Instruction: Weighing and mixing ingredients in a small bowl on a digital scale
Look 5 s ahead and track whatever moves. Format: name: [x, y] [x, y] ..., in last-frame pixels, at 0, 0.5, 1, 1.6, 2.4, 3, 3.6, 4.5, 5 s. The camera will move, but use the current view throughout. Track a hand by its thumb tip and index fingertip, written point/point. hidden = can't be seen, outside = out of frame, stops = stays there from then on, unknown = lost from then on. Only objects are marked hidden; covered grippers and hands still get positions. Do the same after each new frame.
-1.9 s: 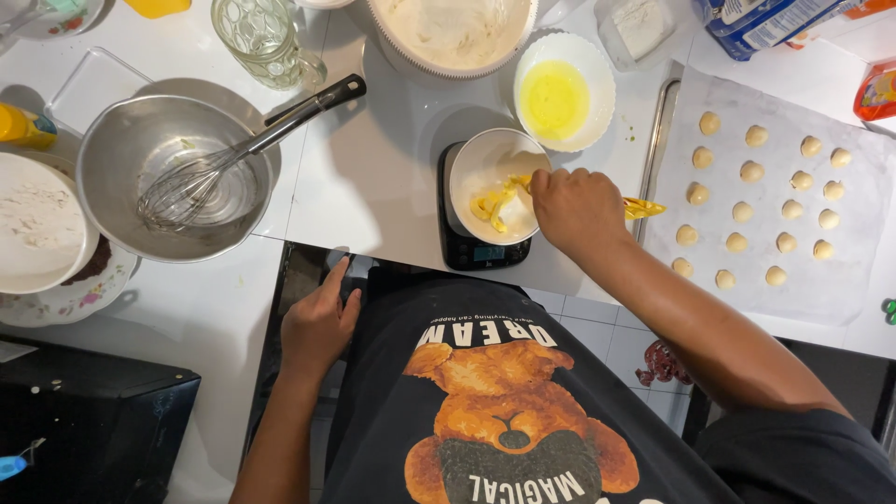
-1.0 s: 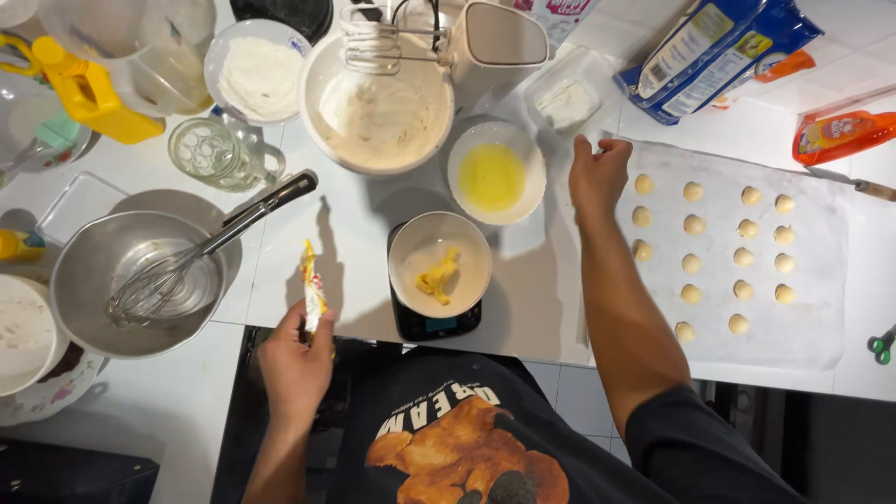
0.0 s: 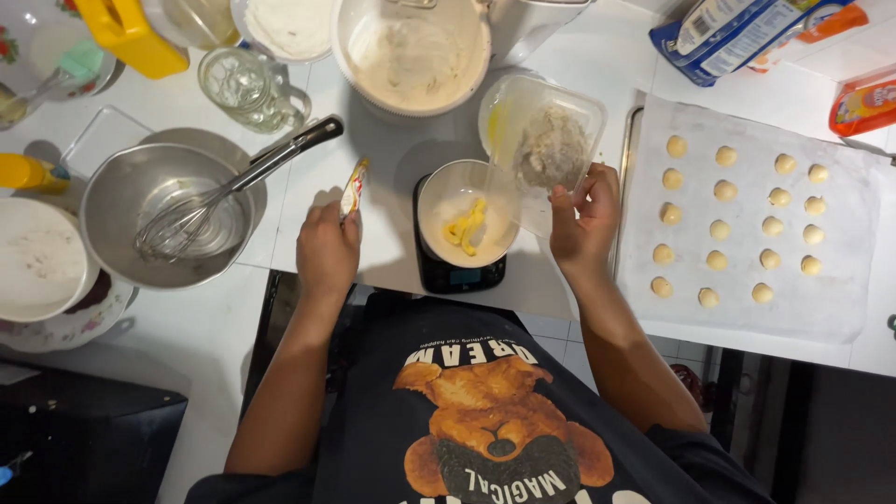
clear rectangular plastic container: [547, 137] [469, 202] [528, 176] [468, 230] [480, 214] [526, 183] [661, 65] hidden hidden
left hand: [352, 219]/[339, 208] [355, 212]/[347, 207] [352, 208]/[341, 197] [463, 272]/[426, 169] [478, 257]/[456, 155] [458, 80]/[475, 78] [395, 351]/[393, 337] unknown
right hand: [567, 185]/[580, 207] [488, 235]/[515, 253] [540, 212]/[565, 236] [470, 272]/[498, 251] [502, 299]/[535, 194] [572, 210]/[570, 186] [691, 76]/[661, 100] outside outside

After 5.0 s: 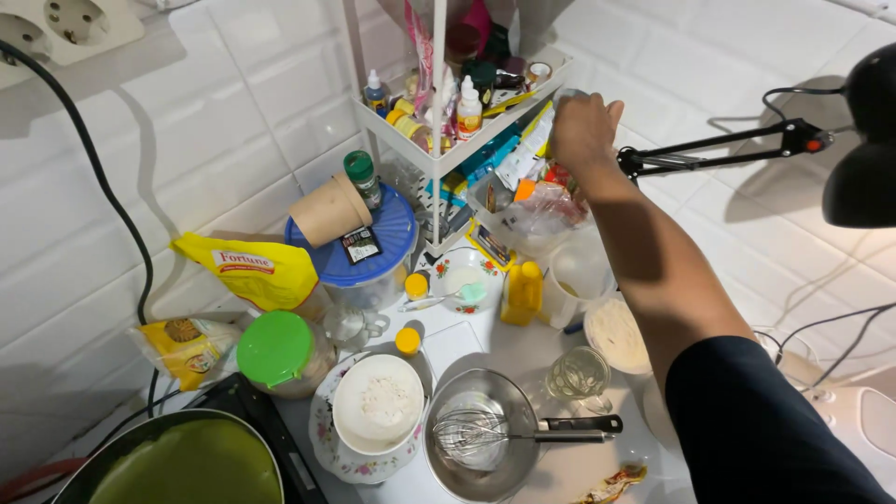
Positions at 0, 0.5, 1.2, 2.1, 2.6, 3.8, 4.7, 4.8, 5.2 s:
yellow and white brown sugar bag: [532, 144] [639, 257] outside outside outside [608, 466] [609, 476] stops
right hand: [561, 125]/[561, 126] [728, 340]/[707, 334] outside outside outside outside outside outside outside

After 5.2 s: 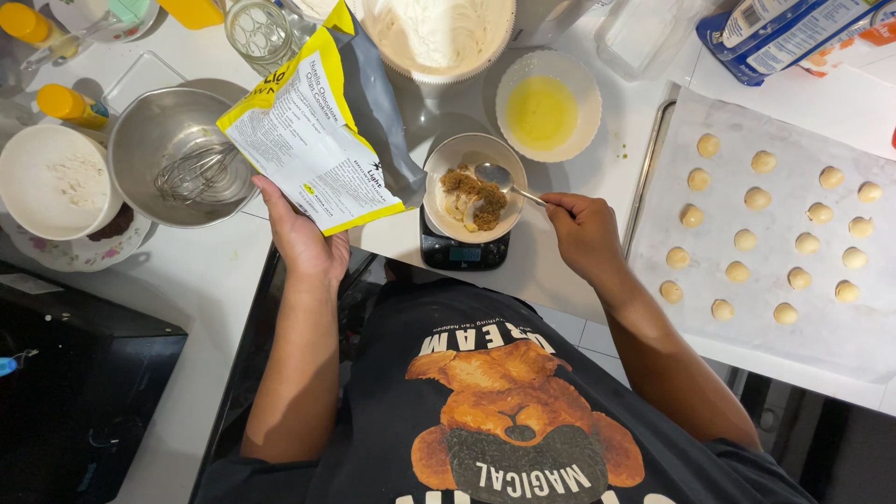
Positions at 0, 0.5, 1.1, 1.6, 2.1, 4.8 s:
yellow and white brown sugar bag: [321, 129] [365, 160] [276, 148] [45, 37] [68, 57] hidden
metal spoon: [519, 190] [504, 164] hidden hidden hidden hidden
left hand: [251, 176]/[284, 151] [289, 179]/[335, 166] [239, 208]/[290, 161] [161, 263]/[202, 226] [331, 237]/[337, 225] unknown
right hand: [554, 209]/[540, 203] [561, 194]/[540, 184] [263, 235]/[292, 112] [63, 25]/outside [454, 128]/[496, 91] outside

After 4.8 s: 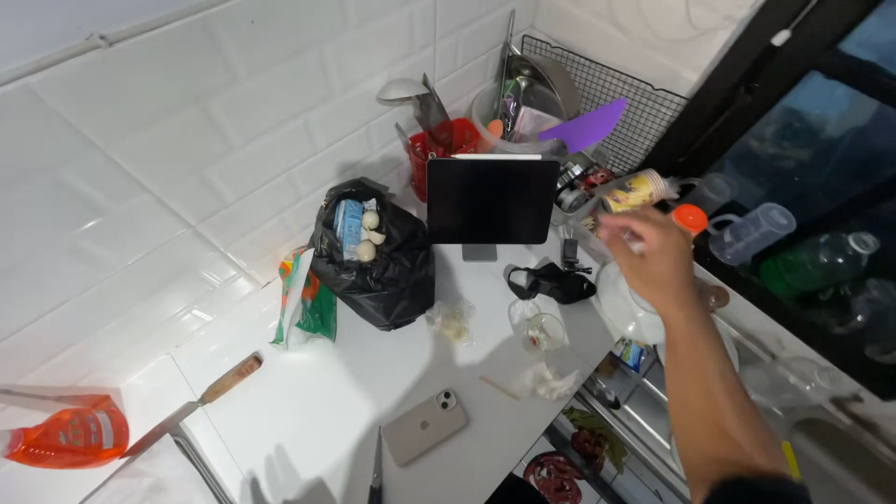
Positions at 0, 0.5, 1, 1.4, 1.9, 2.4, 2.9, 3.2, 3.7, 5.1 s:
orange spatula: [494, 130] [489, 125] outside outside outside outside outside outside outside outside
right hand: [599, 227]/[597, 214] [485, 117]/[501, 114] outside outside outside outside outside outside outside outside

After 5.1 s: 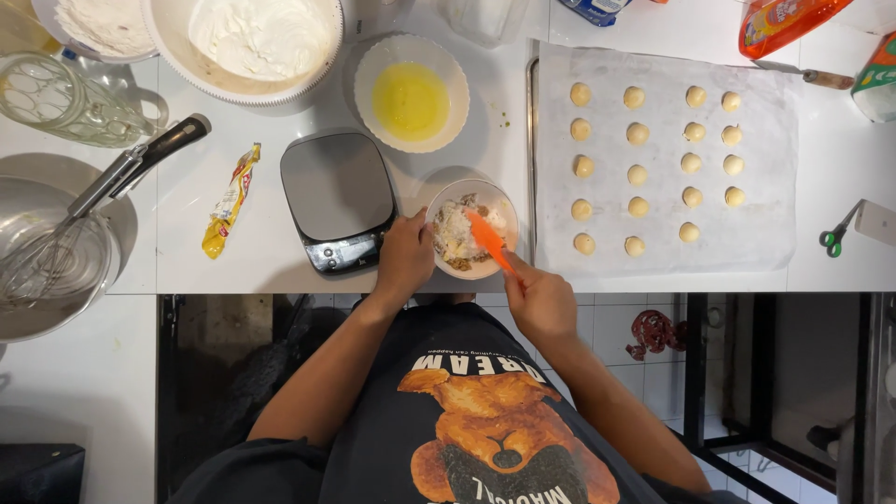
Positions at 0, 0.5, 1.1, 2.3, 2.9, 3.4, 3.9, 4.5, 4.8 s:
small white mixing bowl: [470, 228] [471, 226] [472, 225] [467, 211] [466, 209] [464, 213] stops
orange spatula: [494, 246] [503, 252] [513, 239] [489, 221] [510, 215] [483, 240] [498, 215] [475, 249] [468, 250]
right hand: [509, 277]/[505, 256] [507, 275]/[504, 259] [519, 263]/[517, 247] [496, 250]/[497, 239] [522, 255]/[519, 232] [498, 265]/[495, 250] [523, 237]/[501, 217] [488, 283]/[485, 263] [484, 277]/[481, 261]

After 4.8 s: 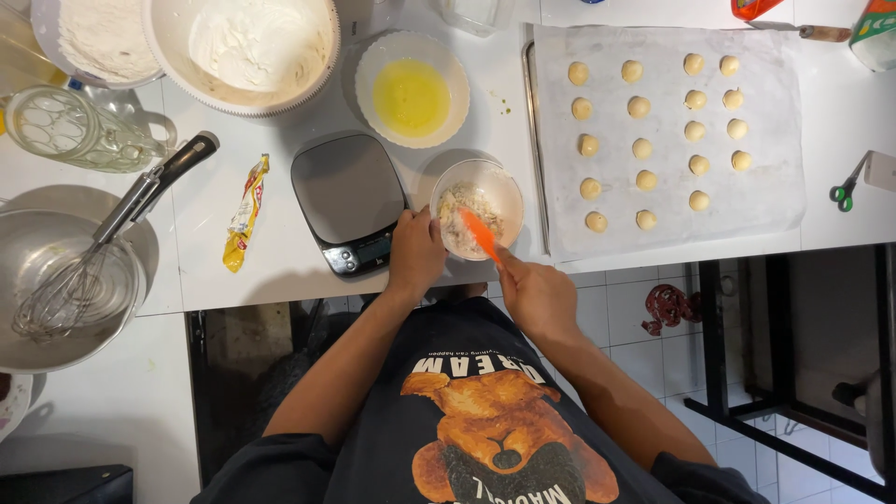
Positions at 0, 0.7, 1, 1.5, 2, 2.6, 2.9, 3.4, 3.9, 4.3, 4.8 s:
orange spatula: [486, 241] [496, 232] [503, 226] [496, 234] [515, 222] [484, 240] [495, 230] [504, 228] [493, 231] [503, 211] [487, 228]
right hand: [505, 265]/[500, 250] [513, 259]/[508, 243] [516, 256]/[514, 236] [509, 261]/[505, 244] [528, 265]/[523, 240] [500, 271]/[498, 252] [507, 260]/[504, 243] [518, 259]/[515, 240] [508, 261]/[507, 245] [521, 250]/[513, 233] [521, 253]/[507, 241]

